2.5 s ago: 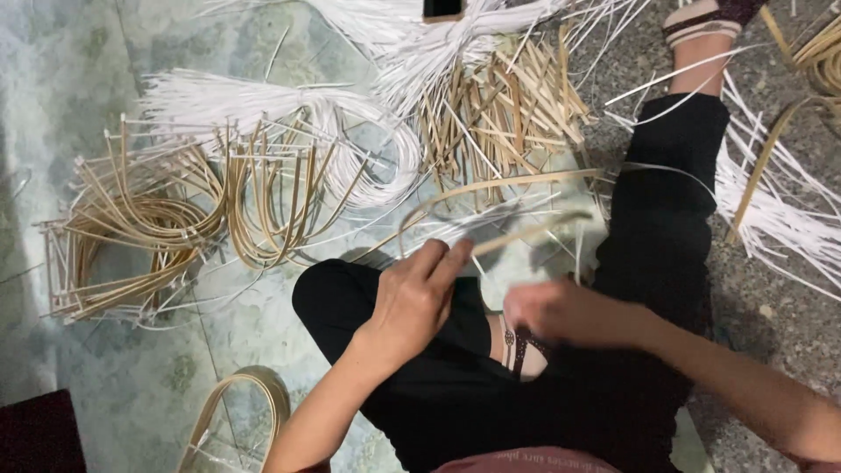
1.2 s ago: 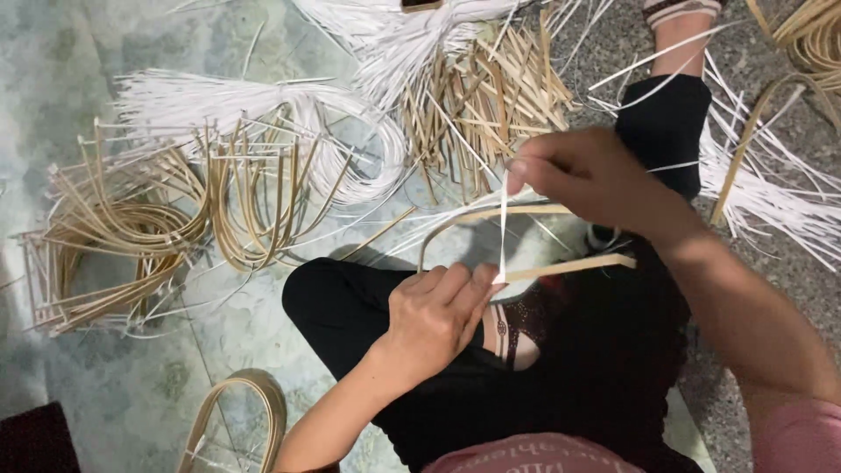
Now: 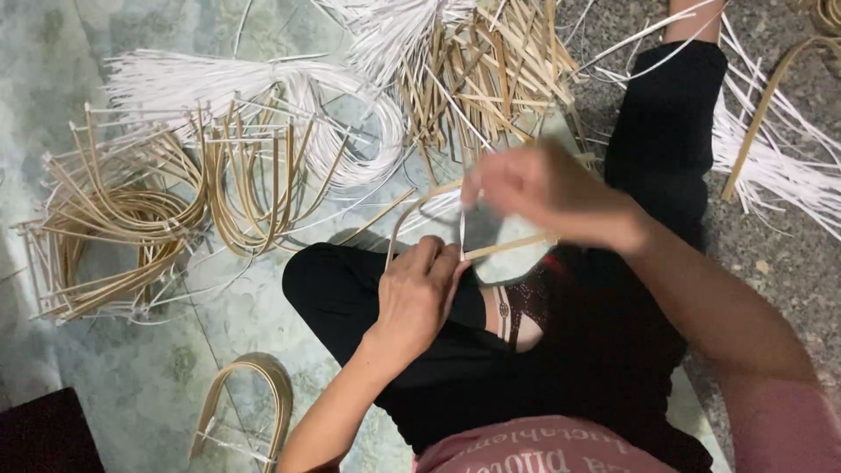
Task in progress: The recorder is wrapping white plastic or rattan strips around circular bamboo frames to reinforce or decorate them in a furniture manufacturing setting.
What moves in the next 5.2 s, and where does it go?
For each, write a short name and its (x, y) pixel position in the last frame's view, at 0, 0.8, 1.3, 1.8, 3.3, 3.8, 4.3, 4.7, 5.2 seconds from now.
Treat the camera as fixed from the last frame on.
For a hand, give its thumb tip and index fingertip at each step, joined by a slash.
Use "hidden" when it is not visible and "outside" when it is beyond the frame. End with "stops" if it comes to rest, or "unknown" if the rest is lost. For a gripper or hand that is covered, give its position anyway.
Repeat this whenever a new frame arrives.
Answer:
curved bamboo frame with crossbar: (423, 200) (451, 229) (478, 255) (483, 248) (478, 255) (484, 253) (491, 262) (498, 255) (510, 253)
white wrapping strip: (463, 226) (605, 289) (631, 276) (502, 277) (500, 271) (505, 261) (504, 263) (646, 277) (562, 351)
left hand: (460, 271)/(456, 249) (472, 290)/(473, 271) (482, 304)/(483, 285) (496, 313)/(487, 297) (488, 323)/(490, 301) (493, 319)/(495, 300) (496, 326)/(494, 308) (485, 324)/(491, 305) (487, 311)/(489, 297)
right hand: (485, 183)/(478, 203) (635, 274)/(625, 246) (491, 269)/(489, 262) (521, 261)/(517, 261) (513, 248)/(512, 264) (524, 231)/(518, 250) (521, 224)/(517, 248) (530, 319)/(531, 363) (530, 308)/(515, 292)

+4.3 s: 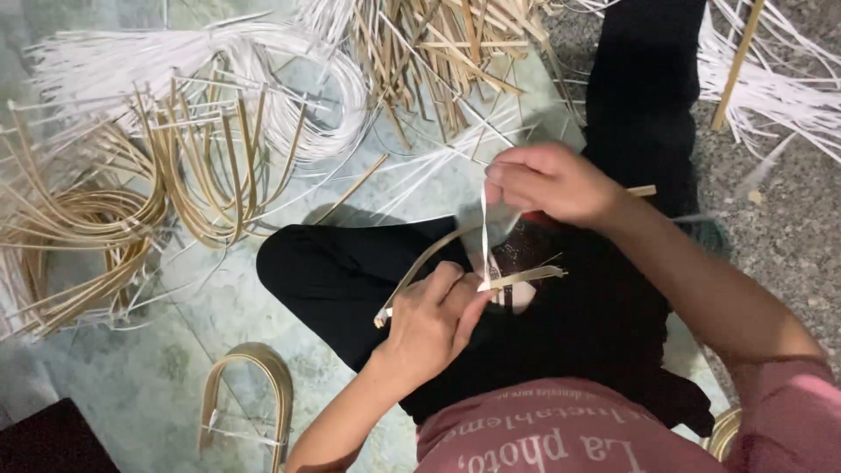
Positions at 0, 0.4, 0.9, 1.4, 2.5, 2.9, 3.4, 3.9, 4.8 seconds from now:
curved bamboo frame with crossbar: (467, 229) (474, 218) (485, 217) (484, 219) (483, 223) (488, 221) (492, 223) (493, 208) (454, 180)
white wrapping strip: (484, 223) (637, 224) (553, 311) (623, 285) (614, 274) (628, 249) (595, 292) (644, 266) (664, 263)
left hand: (480, 297)/(476, 279) (469, 294)/(473, 274) (467, 284)/(467, 269) (486, 297)/(480, 279) (462, 290)/(471, 260) (467, 291)/(478, 270) (499, 298)/(492, 281) (437, 268)/(447, 212) (467, 281)/(471, 263)
right hand: (497, 179)/(496, 205) (514, 286)/(521, 330) (515, 271)/(498, 253) (516, 267)/(530, 281) (521, 355)/(532, 375) (519, 301)/(522, 299) (522, 241)/(547, 258) (530, 354)/(517, 341) (495, 294)/(476, 270)

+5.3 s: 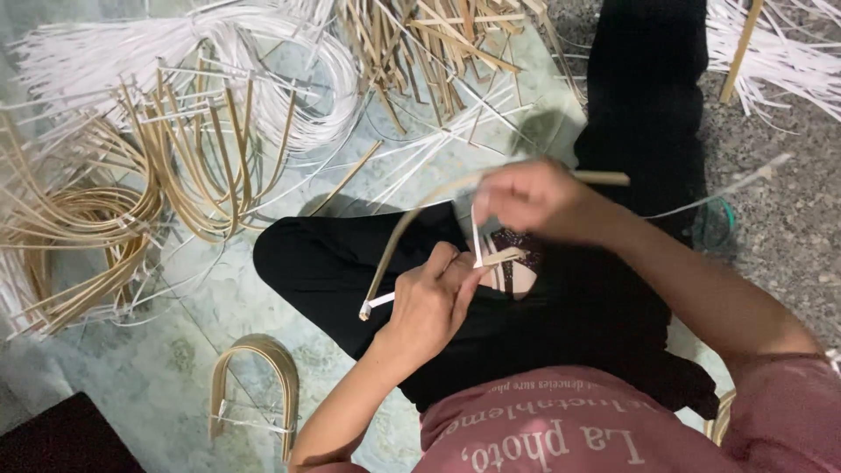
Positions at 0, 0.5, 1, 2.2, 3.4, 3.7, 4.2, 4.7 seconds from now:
curved bamboo frame with crossbar: (453, 185) (466, 191) (463, 203) (481, 204) (465, 193) (467, 194) (396, 154) (382, 159)
white wrapping strip: (670, 213) (486, 235) (485, 239) (658, 237) (628, 195) (621, 258) (485, 285) (509, 314)
left hand: (476, 274)/(472, 261) (479, 277)/(481, 262) (481, 282)/(479, 267) (467, 283)/(471, 266) (472, 289)/(479, 270) (462, 283)/(470, 264) (459, 279)/(460, 267) (441, 273)/(450, 266)
right hand: (487, 210)/(486, 226) (501, 213)/(496, 228) (499, 209)/(499, 231) (511, 260)/(509, 269) (499, 249)/(494, 267) (508, 319)/(513, 332) (506, 297)/(520, 315) (505, 289)/(485, 265)

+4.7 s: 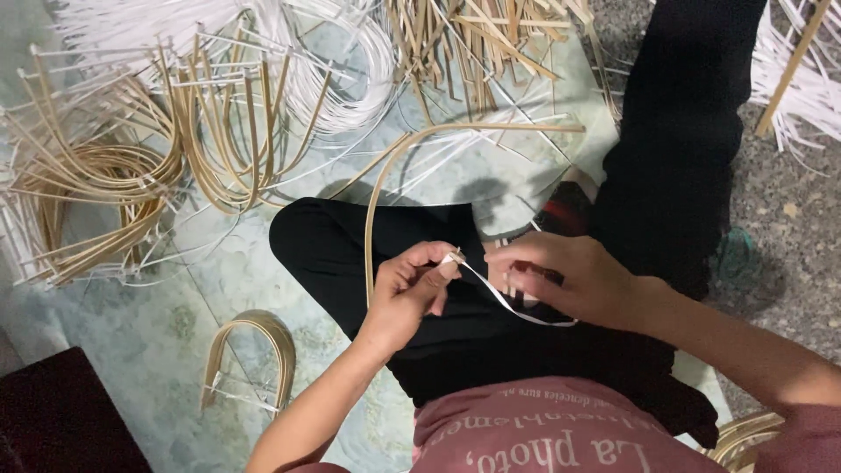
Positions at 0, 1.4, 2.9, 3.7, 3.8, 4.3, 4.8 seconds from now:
curved bamboo frame with crossbar: (401, 146) (377, 213) (332, 339) (347, 348) (344, 333) (343, 342) (344, 346)
white wrapping strip: (515, 311) (549, 281) (546, 274) (521, 310) (522, 311) (523, 328) (513, 256)
left hand: (450, 265)/(459, 259) (519, 138)/(520, 101) (527, 298)/(491, 265) (504, 272)/(518, 270) (517, 282)/(520, 273) (531, 297)/(513, 284) (514, 287)/(516, 266)
right hand: (513, 285)/(495, 260) (503, 245)/(502, 238) (492, 238)/(493, 232) (501, 231)/(496, 232) (501, 237)/(498, 234) (502, 241)/(497, 241) (530, 242)/(526, 236)

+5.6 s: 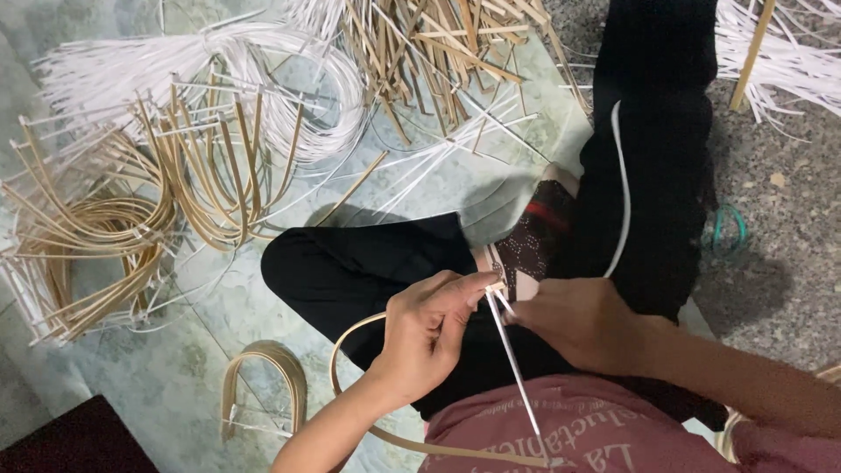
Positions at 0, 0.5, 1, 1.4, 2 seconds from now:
white wrapping strip: (623, 230) (488, 263) (640, 244) (494, 272) (492, 230)
left hand: (472, 297)/(491, 274) (468, 313)/(479, 287) (456, 309)/(478, 276) (458, 310)/(475, 276) (464, 313)/(482, 281)
right hand: (520, 324)/(517, 314) (511, 243)/(543, 258) (508, 330)/(496, 336) (522, 269)/(517, 301) (516, 189)/(514, 222)

